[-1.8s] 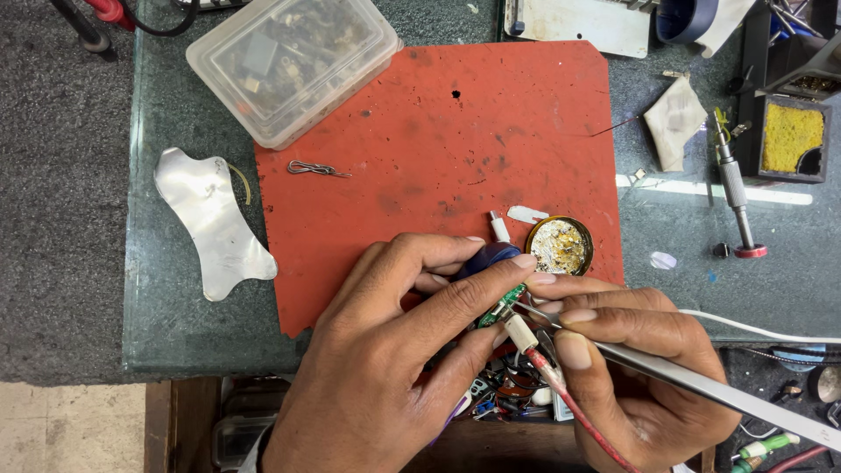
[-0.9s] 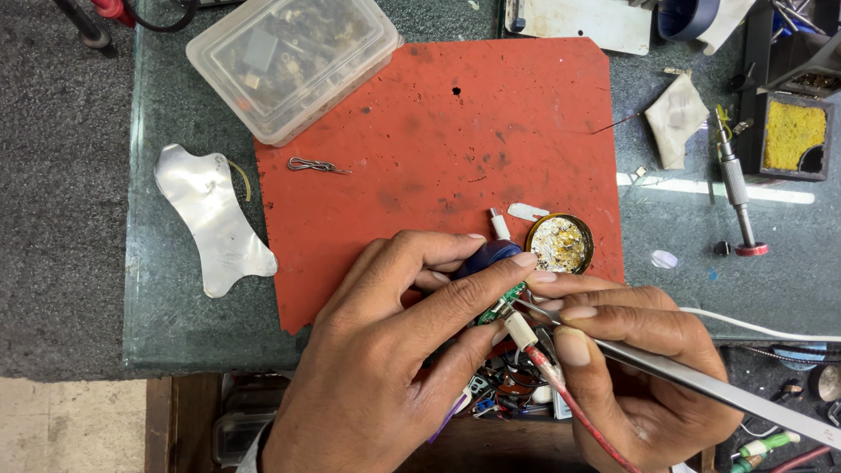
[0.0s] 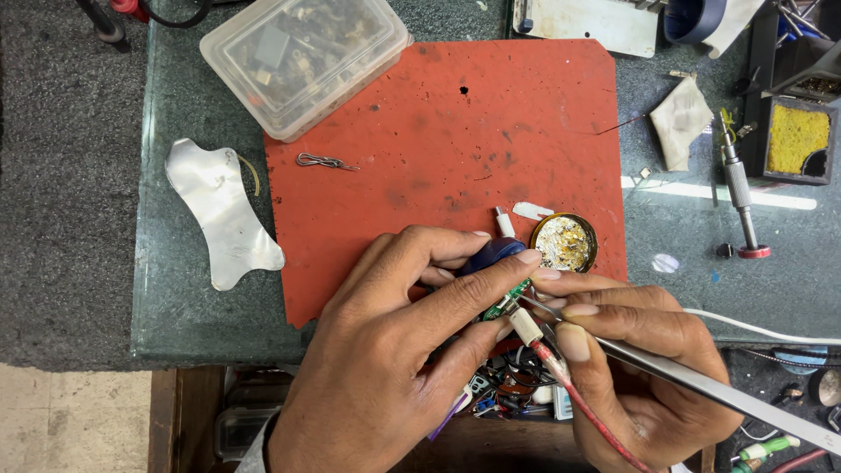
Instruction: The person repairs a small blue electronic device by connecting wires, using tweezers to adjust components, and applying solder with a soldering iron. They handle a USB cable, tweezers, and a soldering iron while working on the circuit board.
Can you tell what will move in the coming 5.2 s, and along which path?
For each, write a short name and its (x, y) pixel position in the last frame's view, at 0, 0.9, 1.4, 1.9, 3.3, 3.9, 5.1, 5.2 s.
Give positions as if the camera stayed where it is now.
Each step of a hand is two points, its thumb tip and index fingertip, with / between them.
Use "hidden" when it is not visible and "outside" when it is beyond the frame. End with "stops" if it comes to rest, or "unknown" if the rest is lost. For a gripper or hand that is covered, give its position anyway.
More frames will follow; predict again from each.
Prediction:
long metal tweezers: (683, 374) (690, 379) (691, 380) (694, 381) (696, 383) (699, 382) (721, 367) (721, 368)
red USB cable with white plug: (586, 413) (592, 415) (595, 416) (599, 417) (603, 422) (605, 425) (593, 427) (596, 430)
left hand: (502, 333)/(528, 262) (503, 332)/(531, 258) (503, 333)/(533, 257) (499, 333)/(532, 255) (496, 335)/(533, 257) (495, 330)/(523, 257) (485, 329)/(527, 251) (484, 332)/(528, 251)

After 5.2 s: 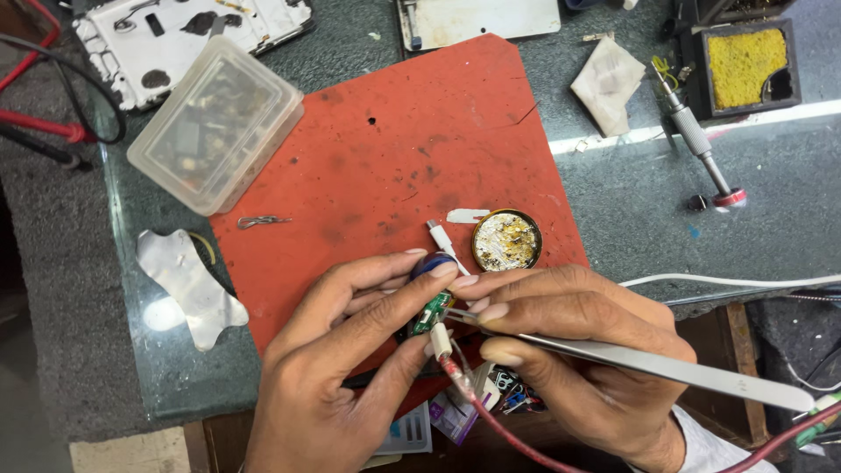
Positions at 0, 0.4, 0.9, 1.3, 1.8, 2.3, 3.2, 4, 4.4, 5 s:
small blue device with green circuit board: (430, 294) (428, 292) (429, 294) (428, 294) (427, 294) (430, 293) (411, 309) (401, 301) stops
long metal tweezers: (632, 359) (628, 346) (619, 354) (616, 355) (616, 357) (620, 366) (601, 368) (585, 369) (582, 367) (578, 364)
red USB cable with white plug: (509, 438) (506, 430) (507, 431) (507, 430) (508, 430) (517, 433) (520, 423) (519, 414) (517, 412) (515, 407)
left hand: (426, 347)/(439, 267) (425, 348)/(441, 266) (428, 347)/(440, 267) (425, 350)/(440, 267) (425, 349)/(437, 267) (428, 345)/(437, 265) (420, 352)/(413, 259) (420, 351)/(393, 252) stops
right hand: (485, 343)/(498, 313) (493, 332)/(510, 307) (485, 337)/(500, 316) (483, 339)/(498, 314) (482, 339)/(498, 315) (483, 336)/(501, 317) (493, 328)/(510, 315) (490, 322)/(515, 312) (489, 318)/(512, 313) (487, 313)/(509, 311)

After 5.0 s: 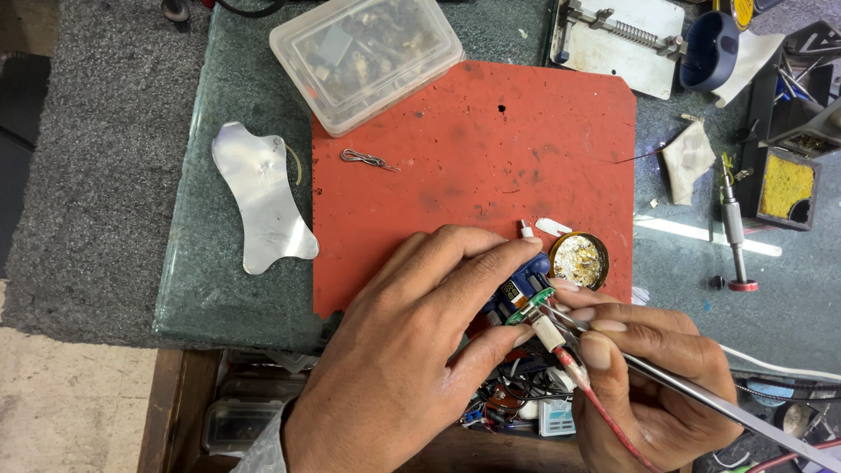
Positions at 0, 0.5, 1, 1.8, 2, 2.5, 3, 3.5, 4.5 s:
small blue device with green circuit board: (520, 289) (522, 291) (525, 293) (516, 300) (514, 302) (507, 307) (501, 279) (497, 266) (498, 266)
long metal tweezers: (690, 389) (689, 390) (696, 393) (697, 389) (698, 389) (698, 386) (685, 364) (681, 356) (689, 355)
red USB cable with white plug: (608, 420) (611, 423) (615, 425) (623, 429) (624, 430) (629, 433) (618, 403) (610, 398) (609, 392)
left hand: (526, 345)/(533, 241) (525, 347)/(531, 246) (528, 349)/(534, 246) (503, 262)/(519, 200) unknown
right hand: (593, 326)/(613, 329) (594, 333)/(614, 332) (599, 336)/(616, 334) (631, 290)/(646, 299) (665, 296)/(680, 307) (586, 320)/(602, 321) (591, 305)/(599, 312) (582, 297)/(596, 303) (581, 295)/(592, 303)

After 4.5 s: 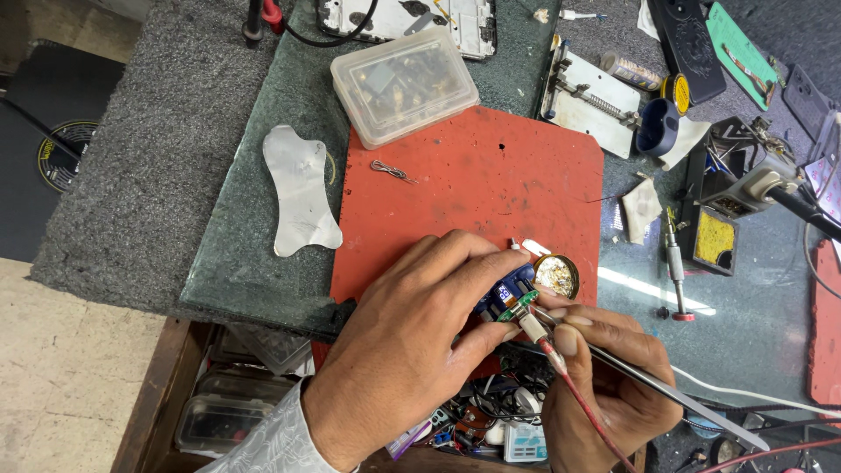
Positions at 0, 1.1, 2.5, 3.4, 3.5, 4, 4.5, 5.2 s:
small blue device with green circuit board: (509, 292) (507, 292) (526, 296) (528, 299) (529, 300) (536, 299) (524, 295) (521, 291)
long metal tweezers: (649, 380) (646, 380) (653, 415) (656, 400) (660, 402) (660, 409) (665, 395) (659, 386)
red USB cable with white plug: (586, 411) (584, 410) (572, 421) (581, 424) (584, 425) (584, 425) (592, 423) (592, 414)
left hand: (510, 334)/(524, 255) (510, 333)/(521, 257) (510, 342)/(541, 260) (519, 343)/(540, 260) (518, 344)/(539, 262) (526, 346)/(545, 262) (526, 343)/(532, 260) (521, 339)/(527, 257)
right hand: (566, 327)/(574, 336) (559, 326)/(571, 334) (552, 349)/(581, 337) (563, 352)/(585, 339) (564, 350)/(587, 338) (560, 353)/(587, 339) (566, 342)/(586, 333) (572, 332)/(585, 335)

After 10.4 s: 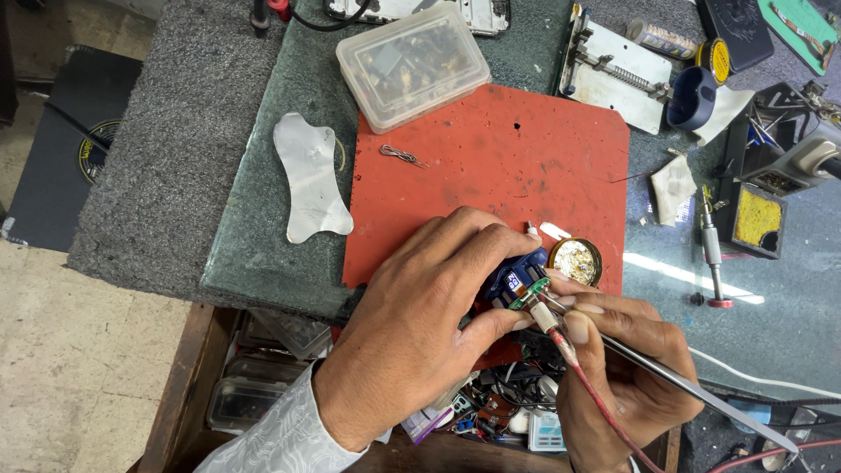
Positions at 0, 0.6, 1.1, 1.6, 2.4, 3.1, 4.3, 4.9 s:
small blue device with green circuit board: (518, 277) (518, 277) (519, 276) (517, 279) (517, 281) (523, 283) (548, 287) (533, 279)
long metal tweezers: (671, 373) (672, 373) (673, 371) (706, 364) (710, 365) (762, 383) (604, 378) (758, 372)
red USB cable with white plug: (601, 405) (601, 404) (602, 403) (613, 408) (612, 412) (620, 427) outside outside
left hand: (524, 324)/(527, 247) (522, 323)/(527, 247) (526, 324)/(526, 246) (535, 325)/(529, 245) (539, 328)/(531, 248) (537, 326)/(533, 247) (533, 320)/(581, 243) (529, 298)/(540, 235)
right hand: (576, 312)/(588, 325) (576, 311)/(586, 322) (575, 310)/(587, 323) (636, 313)/(634, 314) (640, 313)/(643, 312) (689, 324)/(661, 335) (576, 368)/(595, 303) (719, 362)/(749, 314)

